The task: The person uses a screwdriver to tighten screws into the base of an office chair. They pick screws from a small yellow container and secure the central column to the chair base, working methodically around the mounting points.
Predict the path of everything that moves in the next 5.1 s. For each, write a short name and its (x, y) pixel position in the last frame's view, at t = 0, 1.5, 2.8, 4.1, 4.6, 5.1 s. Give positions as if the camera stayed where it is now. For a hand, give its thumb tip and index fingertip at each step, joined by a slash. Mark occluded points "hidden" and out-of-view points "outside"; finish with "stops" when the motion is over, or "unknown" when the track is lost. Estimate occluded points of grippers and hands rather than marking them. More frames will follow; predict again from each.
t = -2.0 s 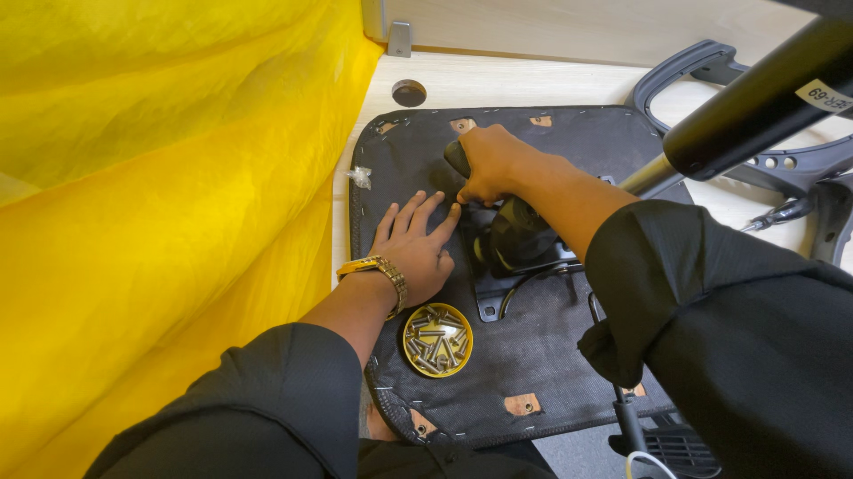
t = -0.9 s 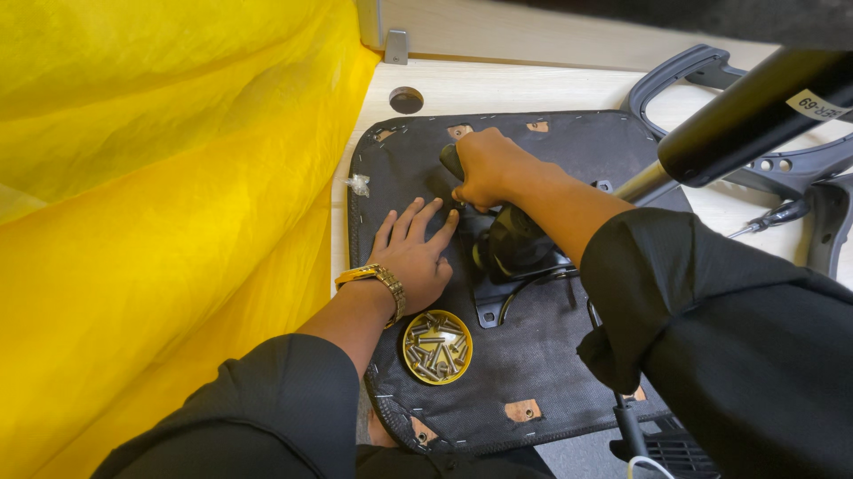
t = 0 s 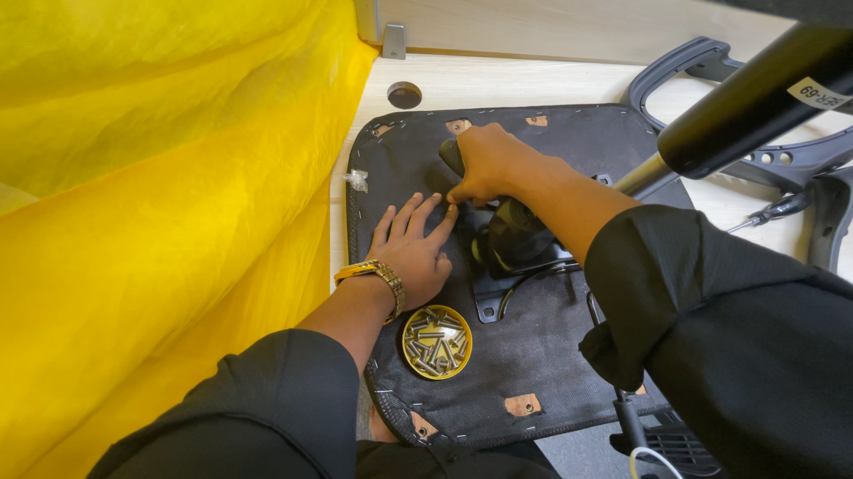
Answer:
large black-handled screwdriver: (454, 160) (461, 160) (465, 129) (500, 125) (554, 151) (545, 132)
left hand: (440, 260)/(450, 210) (439, 260)/(448, 209) (438, 265)/(446, 214) (461, 258)/(462, 203) (462, 284)/(459, 207) (460, 283)/(457, 207)
right hand: (455, 199)/(478, 189) (457, 193)/(477, 188) (440, 143)/(451, 97) (458, 139)/(498, 93) (543, 135)/(624, 71) (528, 125)/(584, 69)

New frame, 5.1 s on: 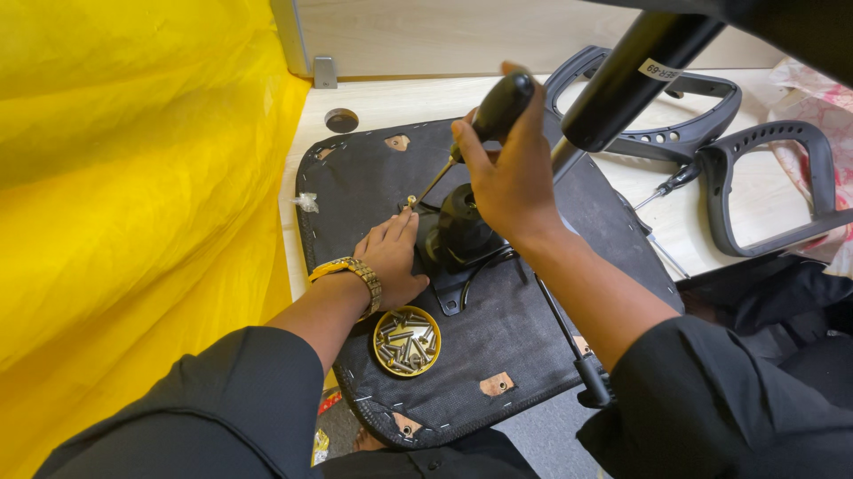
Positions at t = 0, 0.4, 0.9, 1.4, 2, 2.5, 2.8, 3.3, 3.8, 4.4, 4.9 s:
large black-handled screwdriver: (477, 132) (490, 134) (484, 109) (476, 106) (474, 108) (478, 111) (478, 110) (472, 111) (443, 86) (430, 113) (419, 113)
left hand: (424, 284)/(411, 212) (422, 278)/(413, 209) (418, 272)/(412, 203) (420, 271)/(412, 204) (420, 266)/(407, 197) (419, 264)/(409, 199) (418, 261)/(409, 198) (418, 263)/(409, 199) (412, 260)/(408, 202) (434, 216)/(408, 174) (418, 185)/(409, 197)
right hand: (461, 126)/(502, 73) (468, 133)/(469, 134) (463, 106)/(462, 105) (458, 103)/(455, 104) (454, 108)/(451, 107) (461, 109)/(456, 108) (460, 106)/(455, 104) (448, 105)/(448, 105) (415, 99)/(430, 96) (382, 123)/(437, 123) (372, 133)/(426, 109)

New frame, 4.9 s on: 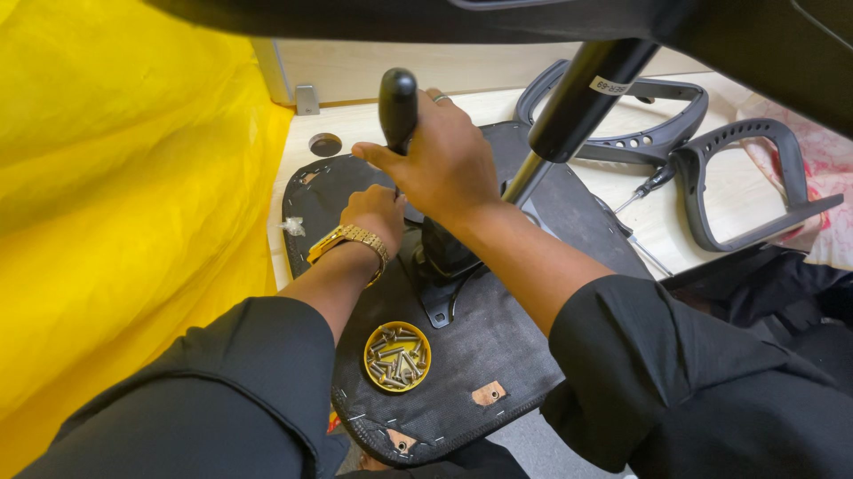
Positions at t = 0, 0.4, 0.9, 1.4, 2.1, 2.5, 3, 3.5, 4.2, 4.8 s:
large black-handled screwdriver: (399, 130) (408, 129) (412, 136) (404, 126) (394, 104) (410, 115) (404, 97) (410, 102) (405, 109) (402, 139)
left hand: (406, 197)/(399, 209) (401, 197)/(392, 208) (399, 220)/(393, 204) (409, 260)/(380, 220) (411, 266)/(393, 217) (407, 262)/(385, 211) (403, 261)/(385, 209) (405, 264)/(383, 208) stops
right hand: (356, 151)/(405, 127) (361, 122)/(409, 83) (403, 105)/(417, 99) (388, 113)/(401, 108) (392, 114)/(382, 87) (392, 109)/(397, 81) (413, 114)/(401, 86) (396, 97)/(401, 93) (404, 103)/(406, 94) (396, 96)/(381, 56)

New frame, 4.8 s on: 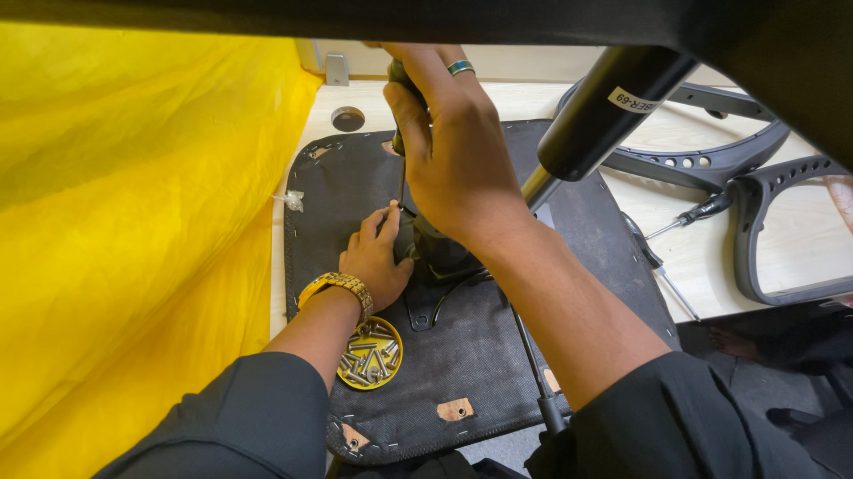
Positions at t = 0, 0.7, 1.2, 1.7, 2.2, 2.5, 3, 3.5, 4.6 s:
large black-handled screwdriver: (400, 136) (413, 127) (412, 129) (400, 113) (388, 90) (399, 91) (391, 92) (399, 90) (413, 143)
right hand: (396, 86)/(381, 37) (419, 76)/(421, 69) (425, 86)/(423, 78) (397, 92)/(397, 56) (376, 93)/(379, 64) (379, 88)/(388, 73) (370, 89)/(370, 70) (388, 93)/(382, 58) (408, 100)/(410, 67)

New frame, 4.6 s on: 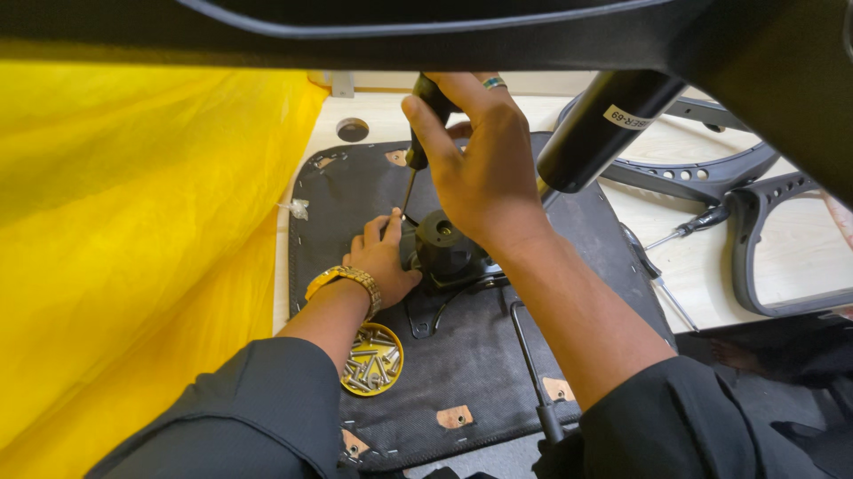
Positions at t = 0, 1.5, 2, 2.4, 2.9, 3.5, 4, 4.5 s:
large black-handled screwdriver: (417, 146) (398, 132) (388, 106) (404, 101) (394, 125) (415, 112) (415, 127) (397, 111)
right hand: (412, 105)/(415, 73) (399, 105)/(394, 73) (367, 101)/(368, 79) (384, 87)/(384, 70) (385, 86)/(382, 60) (398, 96)/(402, 78) (411, 80)/(420, 71) (401, 90)/(400, 88)

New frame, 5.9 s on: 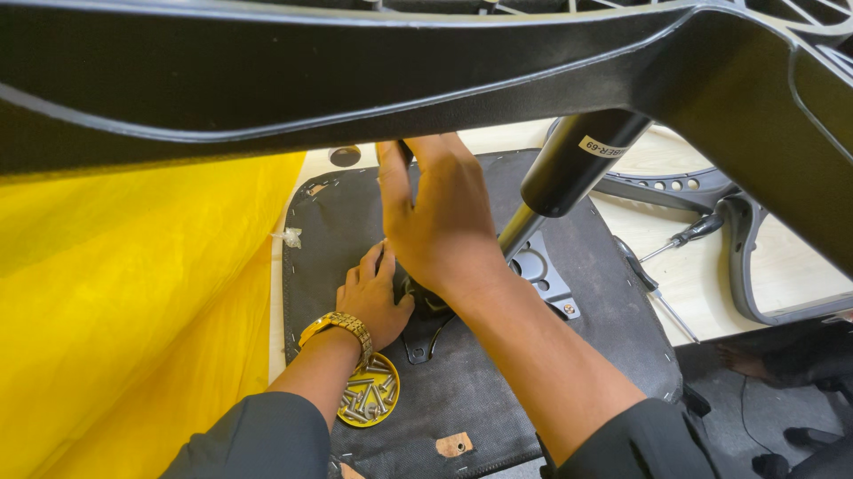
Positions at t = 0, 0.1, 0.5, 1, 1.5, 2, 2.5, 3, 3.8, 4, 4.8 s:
large black-handled screwdriver: (403, 152) (403, 156) (398, 154) (387, 155) (411, 152) (385, 177) (388, 165) (398, 164) (392, 177) (400, 179) (397, 199)
right hand: (382, 140)/(379, 130) (382, 147)/(379, 135) (383, 159)/(385, 146) (367, 155)/(364, 138) (395, 147)/(391, 137) (387, 151)/(383, 147) (371, 156)/(376, 148) (382, 163)/(391, 151) (392, 142)/(391, 126) (393, 150)/(389, 113) (383, 171)/(366, 124)

